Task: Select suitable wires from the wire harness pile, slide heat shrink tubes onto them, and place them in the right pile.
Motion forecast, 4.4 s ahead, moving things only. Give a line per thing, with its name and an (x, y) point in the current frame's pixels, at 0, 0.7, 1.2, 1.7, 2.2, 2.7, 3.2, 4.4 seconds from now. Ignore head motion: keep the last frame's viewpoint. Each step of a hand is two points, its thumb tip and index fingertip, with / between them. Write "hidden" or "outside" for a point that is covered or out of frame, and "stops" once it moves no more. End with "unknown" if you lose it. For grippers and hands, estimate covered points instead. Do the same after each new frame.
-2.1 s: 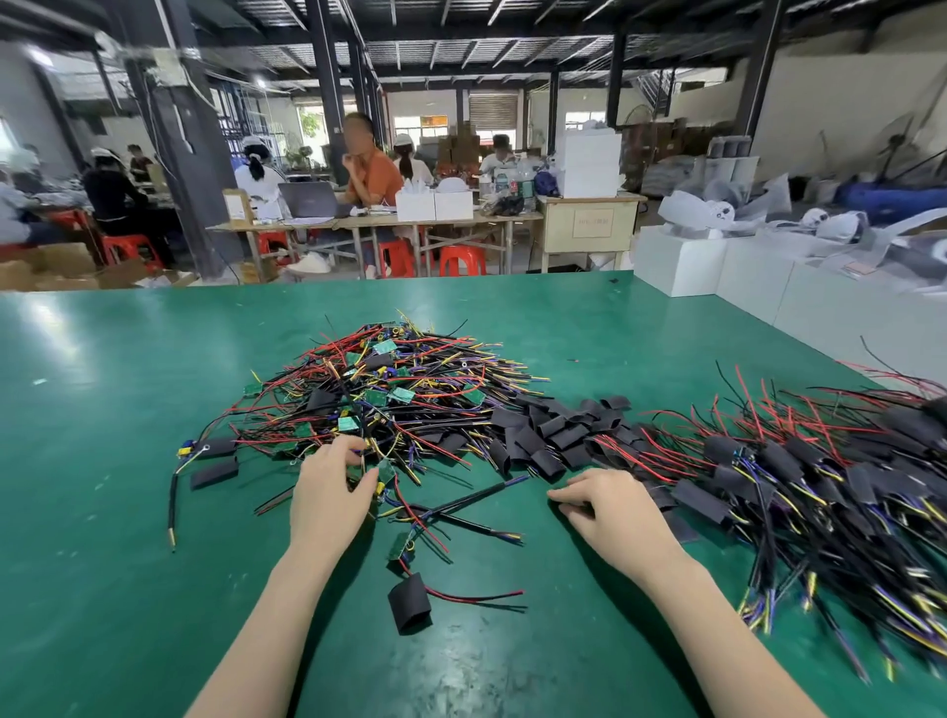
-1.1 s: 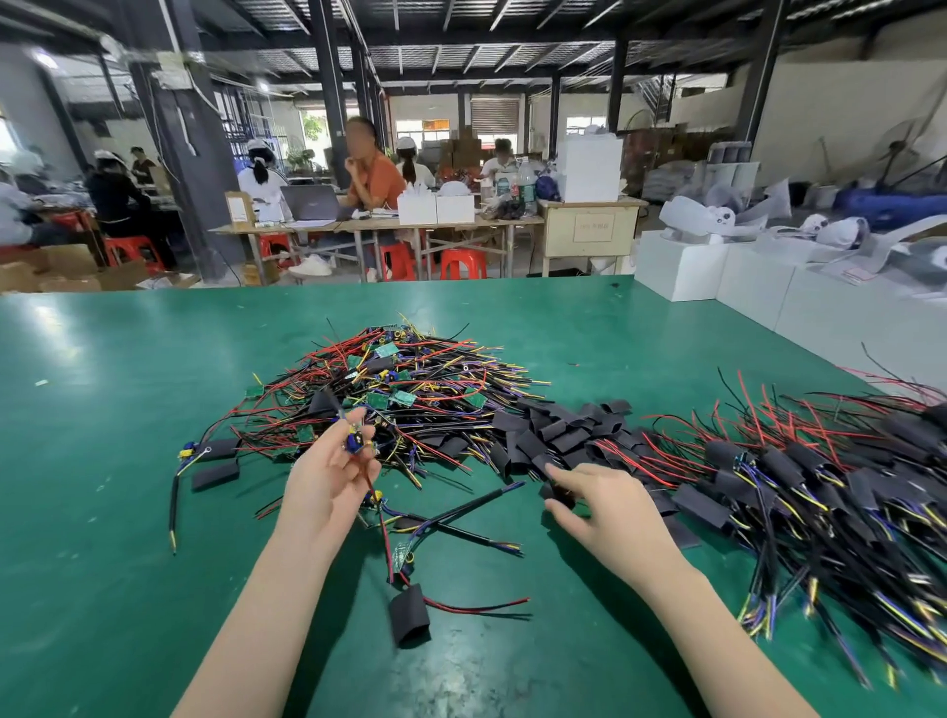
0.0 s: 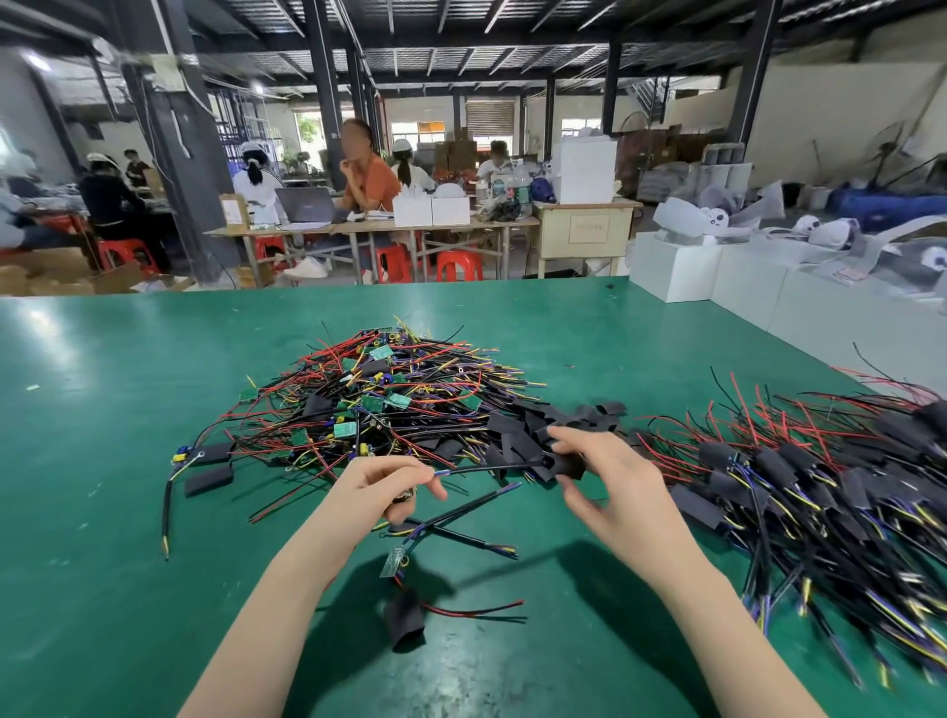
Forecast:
wire harness with circuit board: (420, 480) (469, 514) (479, 510) (485, 518) (483, 517) (487, 513) (495, 519) (491, 509)
black heat shrink tube: (567, 463) (514, 512) (513, 509) (510, 520) (514, 516) (515, 519) (521, 528) (515, 513)
left hand: (429, 465)/(437, 495) (493, 514)/(490, 510) (496, 517)/(492, 503) (484, 520)/(486, 515) (487, 532)/(488, 509) (489, 524)/(495, 505) (497, 531)/(504, 511) (492, 526)/(484, 502)
right hand: (565, 479)/(550, 430) (512, 518)/(489, 496) (512, 530)/(499, 496) (520, 540)/(498, 510) (528, 534)/(500, 506) (518, 542)/(497, 510) (518, 544)/(501, 523) (508, 536)/(494, 498)

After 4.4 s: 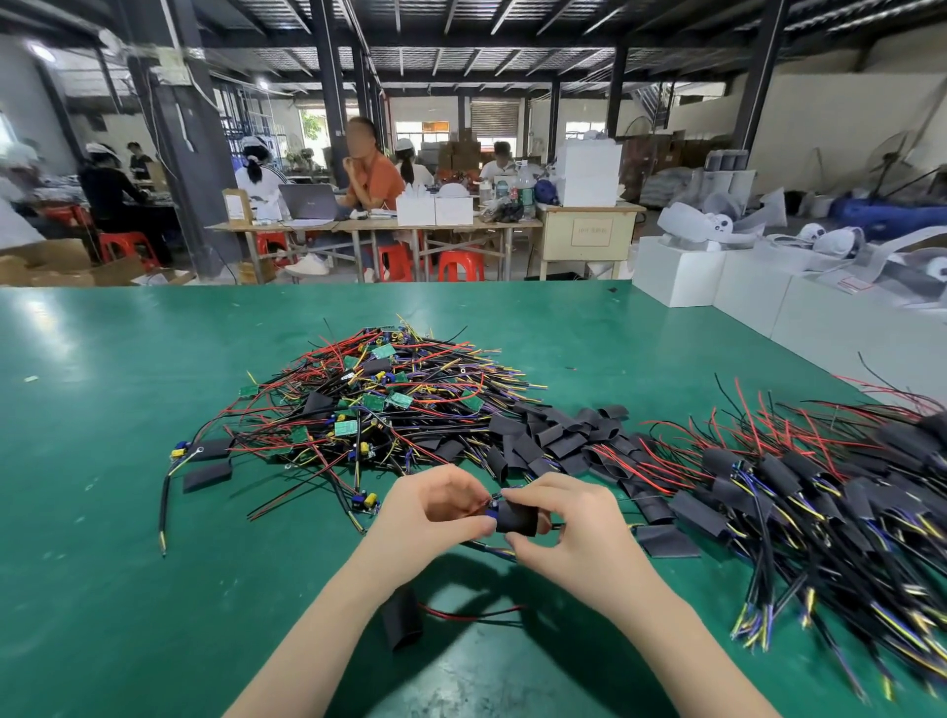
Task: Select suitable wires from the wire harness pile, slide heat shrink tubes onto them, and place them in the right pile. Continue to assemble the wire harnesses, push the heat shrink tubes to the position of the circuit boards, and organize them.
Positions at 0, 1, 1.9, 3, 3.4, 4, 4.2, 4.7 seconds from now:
wire harness with circuit board: (493, 512) (501, 504) (590, 436) hidden hidden hidden hidden hidden
black heat shrink tube: (516, 517) (519, 502) (604, 442) hidden hidden hidden hidden hidden
wire harness with circuit board: (364, 500) (364, 500) hidden (379, 510) (375, 457) (377, 468) (379, 466) (372, 470)
black heat shrink tube: (401, 617) (401, 617) (401, 617) (423, 631) (461, 614) (464, 601) (481, 588) (569, 533)
left hand: (493, 529)/(486, 505) (487, 506)/(489, 498) (433, 460)/(447, 451) (377, 517)/(398, 497) (386, 458)/(387, 449) (409, 454)/(409, 467) (405, 450)/(417, 473) (396, 456)/(400, 477)
right hand: (510, 539)/(496, 501) (521, 526)/(506, 490) (585, 438)/(575, 408) (417, 651)/(410, 599) (446, 623)/(443, 593) (436, 625)/(442, 579) (471, 597)/(451, 576) (556, 539)/(554, 507)

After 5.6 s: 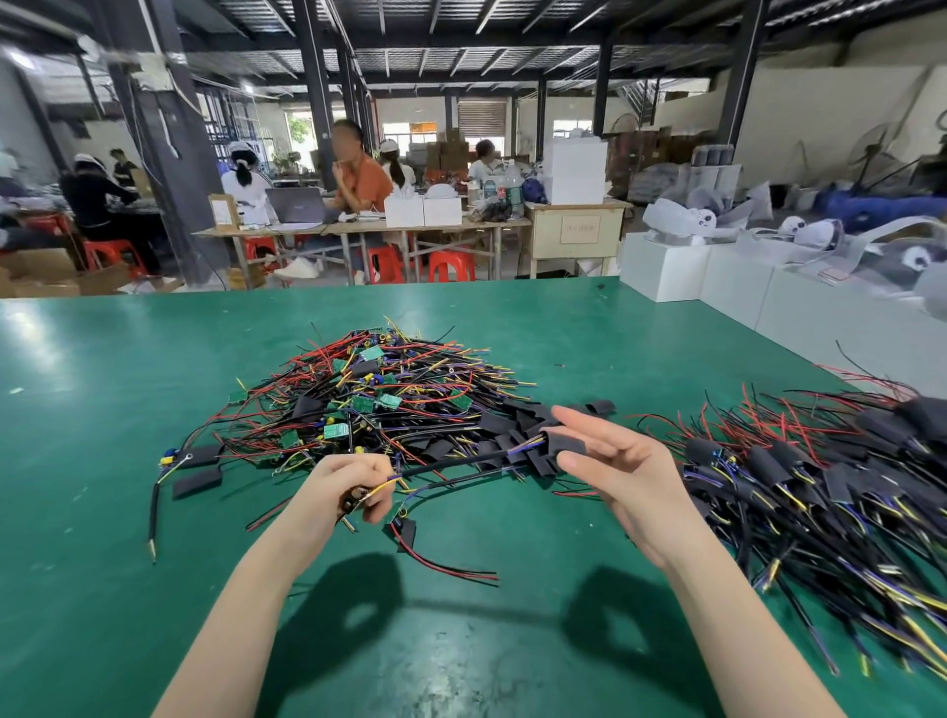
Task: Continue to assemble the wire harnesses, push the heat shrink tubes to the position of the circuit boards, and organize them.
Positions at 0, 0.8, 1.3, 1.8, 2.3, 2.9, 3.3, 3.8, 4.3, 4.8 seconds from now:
wire harness with circuit board: (360, 494) (455, 548) (457, 544) (465, 538) (470, 534) (478, 532) (478, 531) (478, 533) (479, 531) (479, 520)
black heat shrink tube: (565, 449) (505, 527) (519, 541) (514, 554) (508, 549) (509, 532) (506, 533) (502, 534) (505, 532) (499, 519)
left hand: (386, 474)/(373, 506) (471, 532)/(472, 552) (468, 557)/(463, 534) (462, 541)/(457, 528) (471, 542)/(461, 513) (467, 545)/(471, 519) (474, 542)/(475, 518) (472, 545)/(479, 520) (470, 543)/(476, 521) (470, 534)/(482, 505)
right hand: (563, 468)/(553, 417) (493, 550)/(481, 506) (506, 541)/(503, 523) (502, 563)/(494, 523) (505, 562)/(501, 533) (501, 548)/(490, 515) (497, 550)/(486, 526) (488, 555)/(481, 523) (493, 549)/(481, 525) (489, 539)/(494, 498)

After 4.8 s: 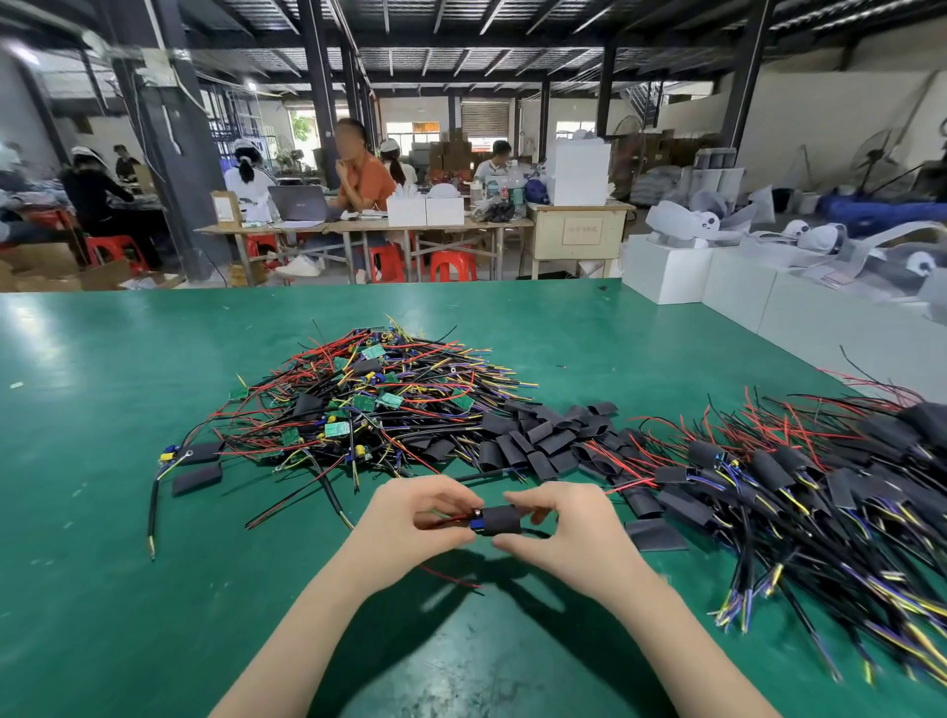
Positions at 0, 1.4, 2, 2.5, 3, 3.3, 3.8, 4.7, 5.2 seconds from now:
wire harness with circuit board: (479, 521) (479, 512) (477, 518) (747, 400) hidden hidden hidden hidden hidden
black heat shrink tube: (500, 520) (484, 511) (481, 518) (748, 400) hidden hidden hidden hidden hidden
wire harness with circuit board: hidden hidden hidden (404, 525) (398, 509) (386, 477) (412, 469) (422, 482) (406, 504)
black heat shrink tube: hidden hidden hidden hidden (542, 469) (539, 466) (533, 478) (532, 509) (543, 515)
left hand: (470, 534)/(483, 505) (460, 510)/(456, 497) (451, 515)/(463, 497) (411, 476)/(418, 462) (417, 509)/(404, 494) (400, 456)/(409, 459) (412, 449)/(423, 446) (434, 492)/(441, 477) (424, 496)/(421, 502)
right hand: (490, 540)/(495, 499) (479, 513)/(477, 463) (497, 507)/(497, 507) (774, 406)/(785, 390) (597, 469)/(593, 454) (513, 511)/(524, 456) (527, 497)/(522, 464) (519, 514)/(526, 487) (514, 518)/(525, 504)

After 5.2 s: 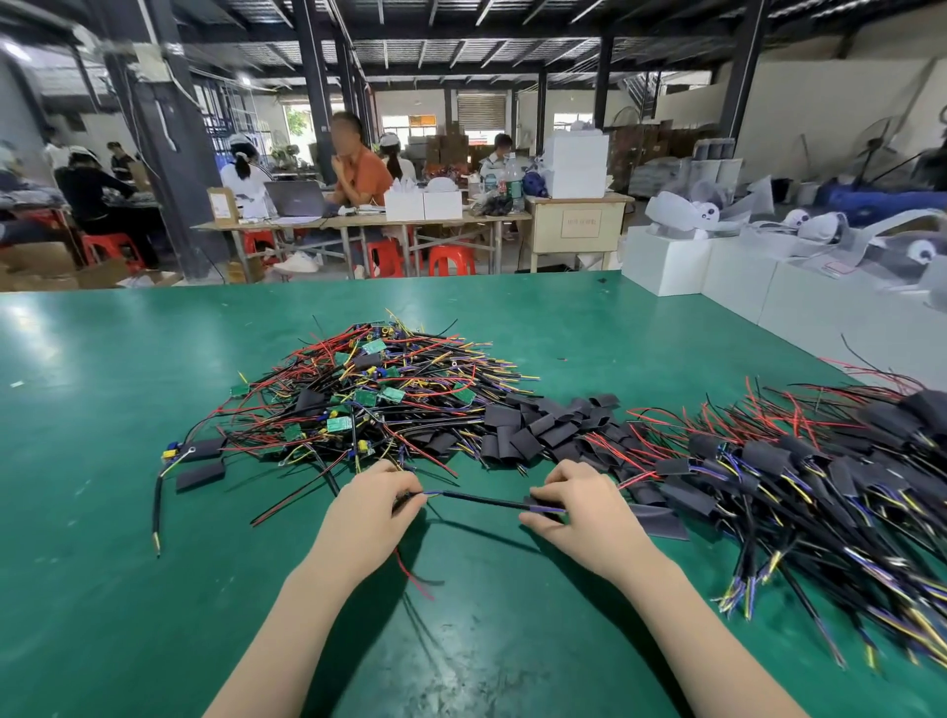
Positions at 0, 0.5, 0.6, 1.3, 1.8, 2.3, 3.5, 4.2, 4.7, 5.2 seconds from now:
wire harness with circuit board: (410, 497) (387, 474) (385, 472) (436, 499) (458, 481) (469, 492) (483, 499) (480, 500) (485, 501) (481, 494)
black heat shrink tube: (546, 506) (553, 490) (553, 484) (537, 493) (520, 486) (504, 503) (499, 499) (500, 504) (509, 501) (502, 493)
left hand: (427, 490)/(425, 495) (393, 470)/(393, 489) (390, 469)/(390, 487) (454, 495)/(461, 518) (469, 497)/(464, 480) (477, 513)/(481, 477) (473, 509)/(466, 501) (473, 511)/(476, 482) (474, 510)/(473, 507) (468, 507)/(466, 506)
right hand: (517, 510)/(529, 496) (550, 505)/(544, 485) (552, 501)/(547, 479) (538, 524)/(529, 496) (516, 505)/(509, 472) (504, 515)/(489, 490) (499, 511)/(490, 479) (492, 516)/(486, 489) (495, 517)/(488, 482) (493, 518)/(501, 483)

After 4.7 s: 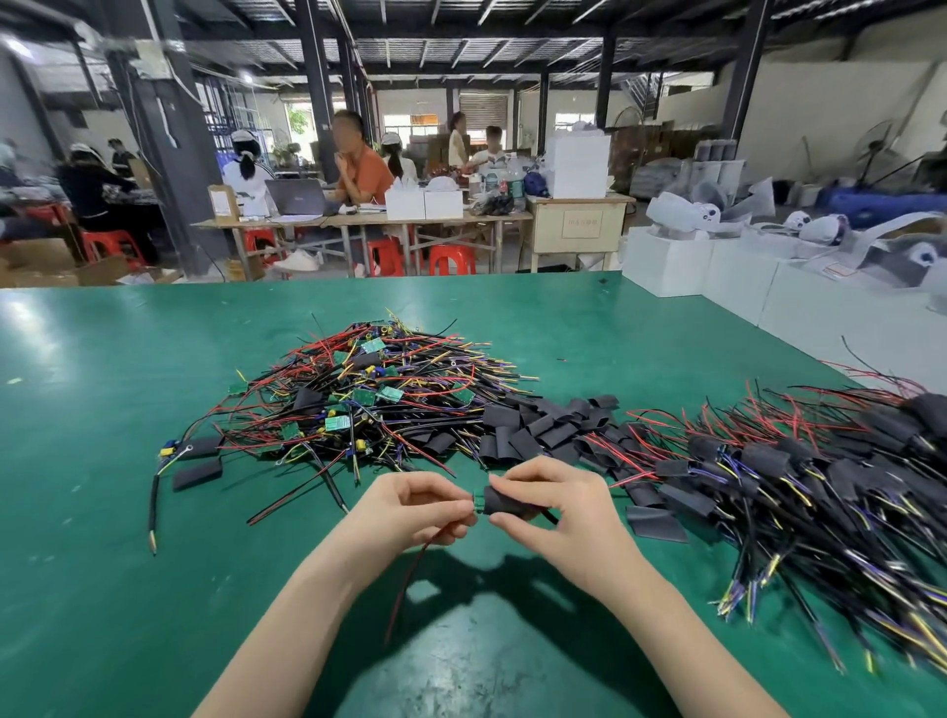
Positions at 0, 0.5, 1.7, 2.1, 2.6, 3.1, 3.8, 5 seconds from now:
black heat shrink tube: hidden hidden hidden (526, 448) (536, 448) (559, 499) (548, 522) (553, 489)
wire harness with circuit board: hidden hidden hidden hidden hidden hidden (375, 416) (323, 381)
left hand: (471, 511)/(471, 507) (466, 507)/(464, 506) (372, 489)/(369, 462) (363, 476)/(359, 461) (360, 478)/(364, 484) (385, 463)/(395, 415) (393, 432)/(394, 439) (331, 388)/(326, 364)
right hand: (492, 517)/(486, 482) (490, 519)/(499, 483) (705, 434)/(725, 418) (508, 452)/(514, 419) (527, 458)/(524, 427) (519, 507)/(525, 486) (536, 526)/(562, 517) (539, 498)/(544, 497)

